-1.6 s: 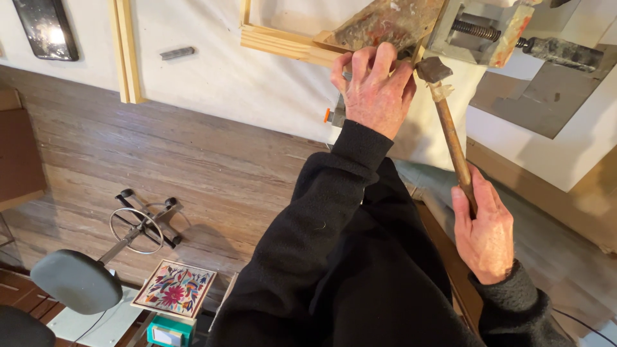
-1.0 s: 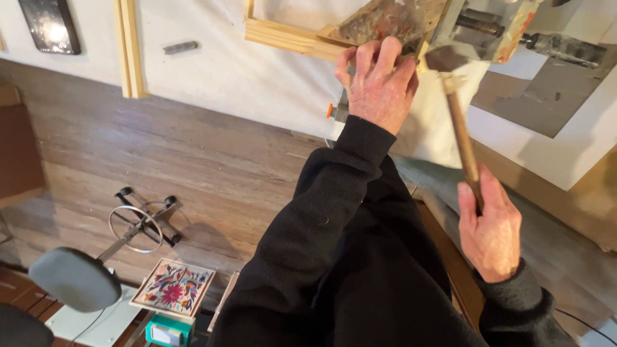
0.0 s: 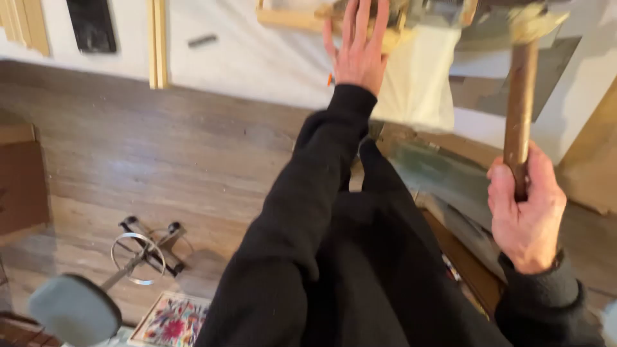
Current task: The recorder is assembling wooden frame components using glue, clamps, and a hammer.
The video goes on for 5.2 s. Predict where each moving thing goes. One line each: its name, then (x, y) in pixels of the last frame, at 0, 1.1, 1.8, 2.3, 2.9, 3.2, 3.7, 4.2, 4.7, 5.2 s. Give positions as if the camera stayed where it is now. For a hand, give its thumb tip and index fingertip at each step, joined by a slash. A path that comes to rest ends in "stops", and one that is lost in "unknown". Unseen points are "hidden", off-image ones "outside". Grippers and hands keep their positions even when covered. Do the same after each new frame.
hammer with wooden handle: (521, 96) (433, 75) (436, 71) (473, 67) (469, 61) (448, 69) outside hidden hidden hidden
metal corner clamp with black handles: (429, 12) (429, 12) (429, 12) (429, 12) (429, 12) (429, 12) (429, 12) (429, 12) (421, 24) (424, 18)
left hand: (385, 55)/(383, 4) (382, 50)/outside (379, 41)/outside (382, 47)/outside (379, 39)/outside (383, 44)/outside (415, 63)/(415, 26) (370, 126)/(350, 126) (363, 123)/(354, 140) (377, 137)/(364, 138)
right hand: (497, 167)/(503, 144) (447, 131)/(451, 123) (449, 130)/(453, 124) (462, 127)/(465, 122) (461, 121)/(464, 116) (463, 126)/(469, 121) outside outside (498, 27)/(518, 24) outside/(532, 23)

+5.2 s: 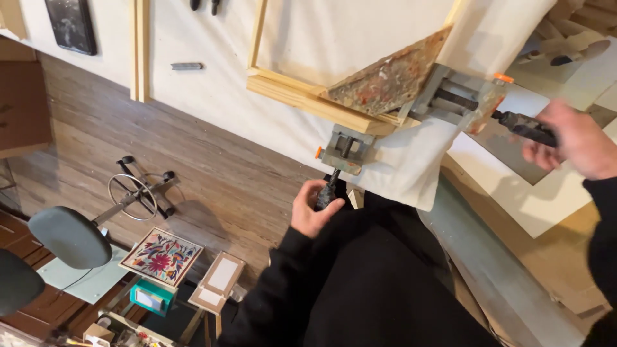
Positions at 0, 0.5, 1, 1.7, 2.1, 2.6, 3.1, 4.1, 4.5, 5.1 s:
rectangular wooden frame: (349, 43) (349, 43) (349, 43) (349, 43) (349, 43) (349, 43) (349, 7) (186, 111) (175, 117) outside
paint-stained triangular plate: (390, 78) (390, 78) (390, 78) (390, 78) (393, 72) (348, 18) (300, 23) stops
metal corner clamp with black handles: (415, 111) (413, 110) (418, 109) (419, 91) stops
left hand: (342, 201)/(331, 196) (313, 189)/(333, 204) (328, 204)/(326, 198) (363, 123)/(323, 80) (384, 114)/(359, 37) (338, 77)/(316, 34) (298, 102)/(286, 73) outside outside outside
right hand: (535, 116)/(529, 134) (528, 138)/(536, 125) (553, 130)/(541, 129) (553, 136)/(586, 125) (548, 125)/(579, 114) outside outside outside outside (471, 200)/(456, 185)

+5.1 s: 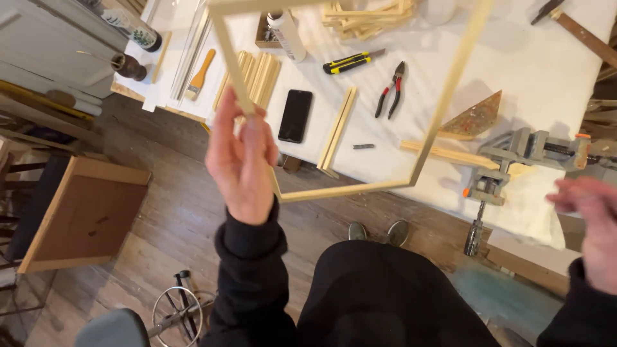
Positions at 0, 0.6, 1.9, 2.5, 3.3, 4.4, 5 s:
rectangular wooden frame: (349, 92) (301, 42) (362, 18) (374, 32) hidden hidden hidden
yellow and black utility knife: (351, 62) (351, 62) (351, 62) (365, 70) (559, 196) (563, 201) (549, 214)
left hand: (256, 121)/(237, 83) (205, 49)/(182, 10) (318, 5)/outside (345, 102)/(350, 85) (484, 183)/(504, 164) stops
right hand: (579, 191)/(565, 189) (511, 197)/(501, 200) (398, 19)/outside (428, 147)/(432, 139) (528, 195)/(540, 182) (526, 206)/(535, 187) (527, 212)/(529, 192)

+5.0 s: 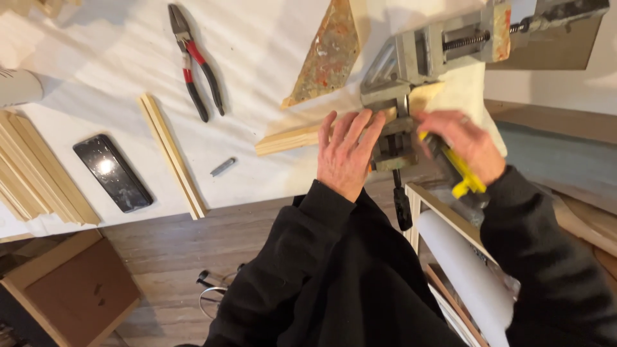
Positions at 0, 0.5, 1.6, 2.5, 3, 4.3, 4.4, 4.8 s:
yellow and black utility knife: (452, 169) (449, 164) (513, 159) (518, 222) (487, 143) (470, 139) (461, 146) (480, 134)
left hand: (365, 142)/(379, 112) (364, 141)/(377, 111) (378, 148)/(381, 116) (354, 184)/(359, 193) (394, 169)/(395, 142) (384, 138)/(396, 111) stops
right hand: (441, 140)/(431, 119) (433, 138)/(424, 116) (446, 150)/(454, 133) (469, 223)/(470, 204) (444, 121)/(458, 109) (431, 126)/(424, 105) (436, 118)/(431, 98) (439, 127)/(433, 110)

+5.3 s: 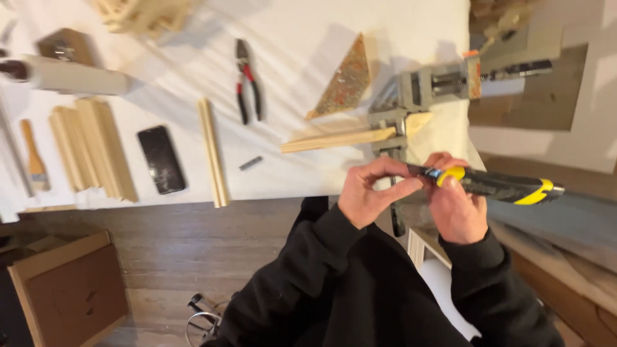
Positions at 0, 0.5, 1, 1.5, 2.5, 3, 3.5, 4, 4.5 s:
yellow and black utility knife: (492, 185) (402, 220) (191, 89) (161, 79) stops
black smartphone: (161, 160) (161, 160) (161, 160) (169, 164) (245, 314) (239, 305) (220, 269) hidden hidden
L-shaped wooden frame piece: (209, 152) (209, 152) (209, 152) (209, 152) (209, 152) (209, 152) (209, 152) (220, 153) (164, 205)
left hand: (413, 185)/(409, 173) (220, 213)/(231, 220) (184, 220)/(195, 223) (189, 175)/(151, 166) (242, 320)/(215, 322) (252, 296)/(235, 292) (232, 268)/(222, 256) (241, 167)/(236, 159) (187, 219)/(174, 206)
right hand: (447, 182)/(442, 170) (377, 205)/(363, 195) (217, 100)/(195, 79) (220, 173)/(224, 166) (280, 275)/(279, 263) (257, 268)/(261, 263) (226, 266)/(232, 262) (221, 264)/(225, 259) (244, 186)/(248, 189)

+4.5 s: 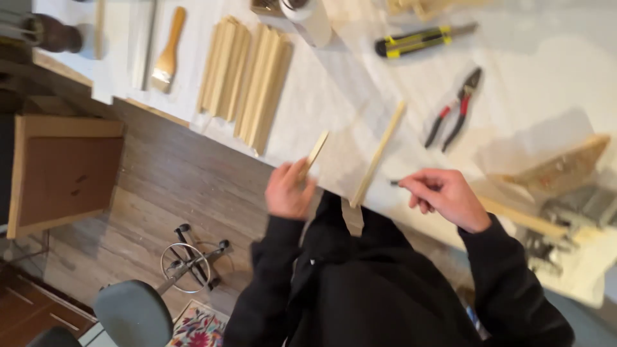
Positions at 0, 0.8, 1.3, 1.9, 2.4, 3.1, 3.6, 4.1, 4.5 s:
L-shaped wooden frame piece: (310, 159) (122, 257) (118, 256) (56, 292) (47, 302) (51, 289) (50, 287) (158, 250) (248, 215)
white glue bottle with brown nozzle: (307, 19) (298, 11) (506, 113) (396, 182) (380, 178) (370, 174) (370, 174) (394, 142) (220, 146)
left hand: (310, 179)/(306, 160) (151, 216)/(140, 198) (209, 200)/(200, 184) (186, 243)/(174, 229) (209, 249)/(194, 228) (217, 243)/(203, 223) (219, 244)/(207, 222) (270, 221)/(263, 202) (337, 208)/(331, 198)
right hand: (410, 185)/(402, 187) outside/(288, 1) (432, 141)/(473, 115) (371, 196)/(396, 164) (410, 211)/(406, 154) (394, 194)/(419, 140) (393, 194)/(422, 139) (438, 148)/(424, 109) (244, 156)/(246, 107)

